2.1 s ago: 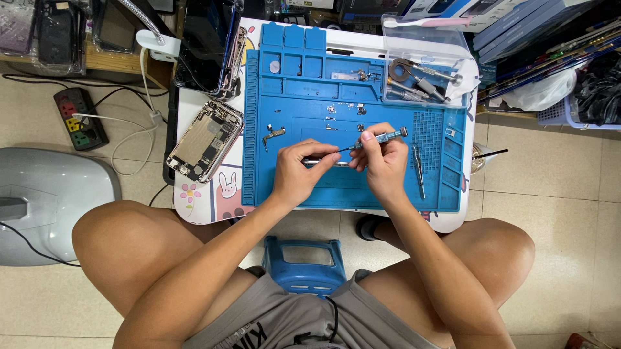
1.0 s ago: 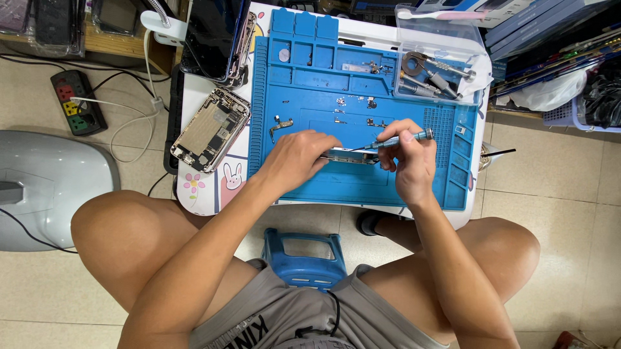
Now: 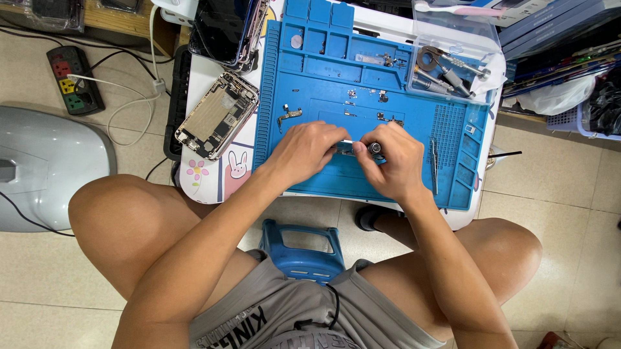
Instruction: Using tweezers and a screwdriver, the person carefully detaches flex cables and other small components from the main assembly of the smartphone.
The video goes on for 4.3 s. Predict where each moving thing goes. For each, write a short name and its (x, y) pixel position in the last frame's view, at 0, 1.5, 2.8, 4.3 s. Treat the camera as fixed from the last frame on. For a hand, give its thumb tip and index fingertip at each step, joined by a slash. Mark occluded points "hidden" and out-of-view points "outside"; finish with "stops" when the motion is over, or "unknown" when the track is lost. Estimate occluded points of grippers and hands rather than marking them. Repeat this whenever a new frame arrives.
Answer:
blue and silver precision screwdriver: (373, 148) (368, 147) (354, 144) (349, 142)
left hand: (332, 146)/(346, 141) (333, 150)/(347, 140) (331, 149)/(350, 133) (331, 148)/(352, 126)
right hand: (357, 139)/(362, 149) (354, 138)/(358, 147) (351, 136)/(348, 136) (352, 129)/(351, 126)

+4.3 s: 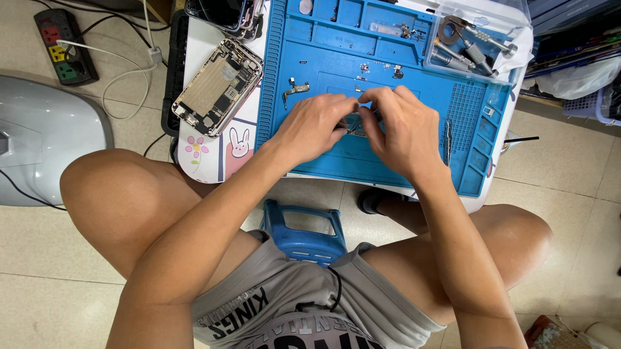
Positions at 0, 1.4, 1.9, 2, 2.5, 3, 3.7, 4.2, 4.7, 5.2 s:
blue and silver precision screwdriver: (361, 120) hidden (389, 122) (393, 118) (398, 119) (397, 120) (395, 124) (392, 125) (394, 128) (420, 126)
opened silver smartphone assembly: (354, 124) (358, 124) (361, 126) (363, 125) (367, 126) (366, 126) (363, 128) (362, 129) (366, 132) (373, 135)
left hand: (340, 127)/(363, 103) (341, 129)/(355, 114) (341, 132)/(356, 114) (340, 135)/(365, 107) (339, 132)/(342, 130) (338, 134)/(341, 132) (334, 126)/(343, 130) (332, 125)/(340, 134) (357, 127)/(373, 121) (356, 122)/(371, 125)
right hand: (365, 106)/(364, 103) (366, 117)/(376, 120) (378, 117)/(387, 119) (382, 115)/(390, 117) (384, 115)/(393, 118) (383, 117)/(392, 119) (381, 124)/(390, 123) (381, 123)/(390, 125) (381, 129)/(390, 129) (404, 120)/(423, 112)

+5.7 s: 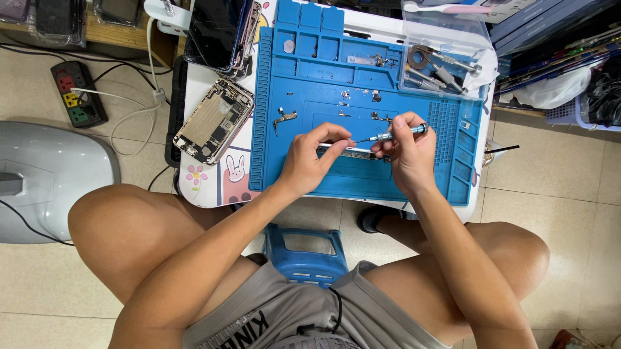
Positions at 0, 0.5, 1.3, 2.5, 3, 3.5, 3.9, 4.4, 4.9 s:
left hand: (348, 142)/(352, 136) (349, 143)/(351, 139) (350, 141)/(351, 141) (350, 142)/(346, 139) (350, 142)/(349, 140) (349, 139)/(350, 138) (349, 141)/(347, 135) (348, 140)/(345, 139) (348, 156)/(347, 135)

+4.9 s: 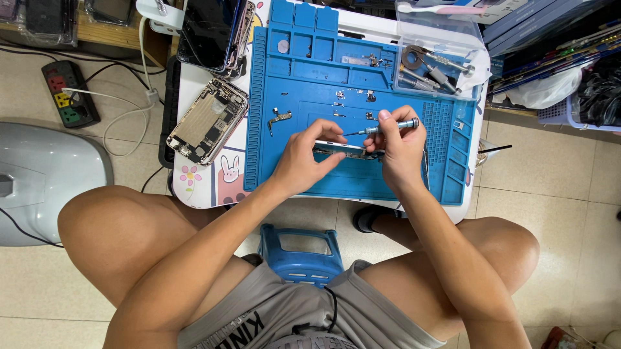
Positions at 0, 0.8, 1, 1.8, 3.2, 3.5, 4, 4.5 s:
blue and silver precision screwdriver: (381, 128) (375, 145) (366, 147) (354, 151) (351, 147) stops
opened silver smartphone assembly: (348, 150) (343, 150) (340, 149) (333, 149) stops
left hand: (343, 156)/(342, 135) (321, 153)/(329, 146) (323, 151)/(331, 145) (322, 148)/(325, 149) (320, 150)/(332, 144) (320, 151)/(332, 142) stops
right hand: (382, 111)/(385, 124) (355, 134)/(366, 148) (348, 138)/(360, 148) (337, 144)/(349, 150) (336, 140)/(344, 144) (337, 141)/(345, 145) (339, 140)/(347, 144) (333, 142)/(343, 146)

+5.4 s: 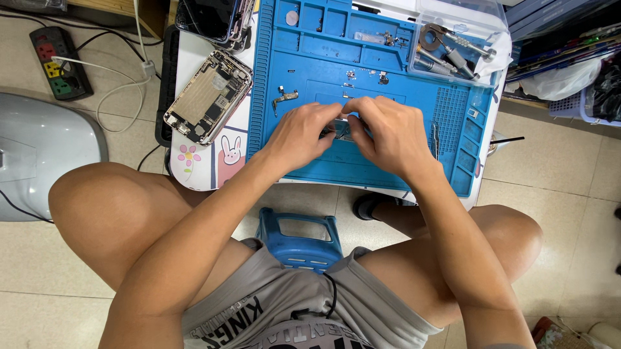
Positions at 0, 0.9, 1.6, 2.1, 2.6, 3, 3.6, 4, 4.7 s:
left hand: (327, 131)/(349, 106) (326, 132)/(347, 105) (326, 131)/(347, 100) (329, 131)/(347, 101) (334, 134)/(347, 107) (329, 134)/(340, 117) (329, 132)/(338, 120) (329, 132)/(337, 121) (327, 131)/(339, 115)
right hand: (356, 114)/(348, 113) (356, 111)/(351, 109) (352, 99)/(349, 98) (351, 97)/(353, 93) (360, 94)/(357, 88) (355, 122)/(358, 120) (352, 118)/(353, 119) (351, 116)/(348, 111) (353, 127)/(343, 112)

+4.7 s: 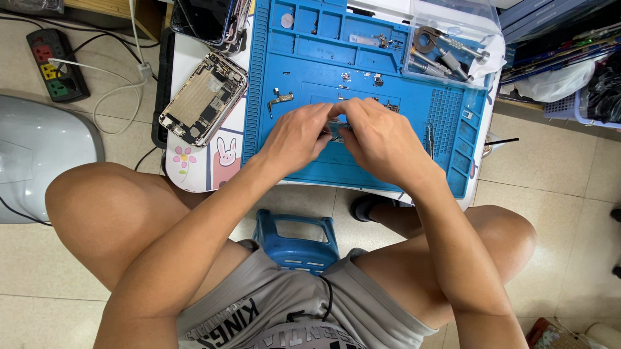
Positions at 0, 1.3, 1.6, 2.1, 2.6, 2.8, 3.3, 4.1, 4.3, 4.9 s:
left hand: (322, 133)/(334, 117) (322, 136)/(336, 117) (323, 135)/(340, 112) (323, 135)/(342, 109) (320, 137)/(340, 112) (320, 136)/(341, 109) (321, 137)/(342, 109) (324, 137)/(340, 111) (326, 140)/(338, 108) (326, 138)/(338, 105)
right hand: (347, 128)/(337, 114) (348, 116)/(348, 120) (349, 117)/(344, 114) (349, 114)/(350, 113) (352, 113)/(352, 114) (349, 118)/(348, 114) (347, 116)/(350, 114) (352, 110)/(351, 110) (348, 105)/(345, 98) (356, 102)/(352, 91)

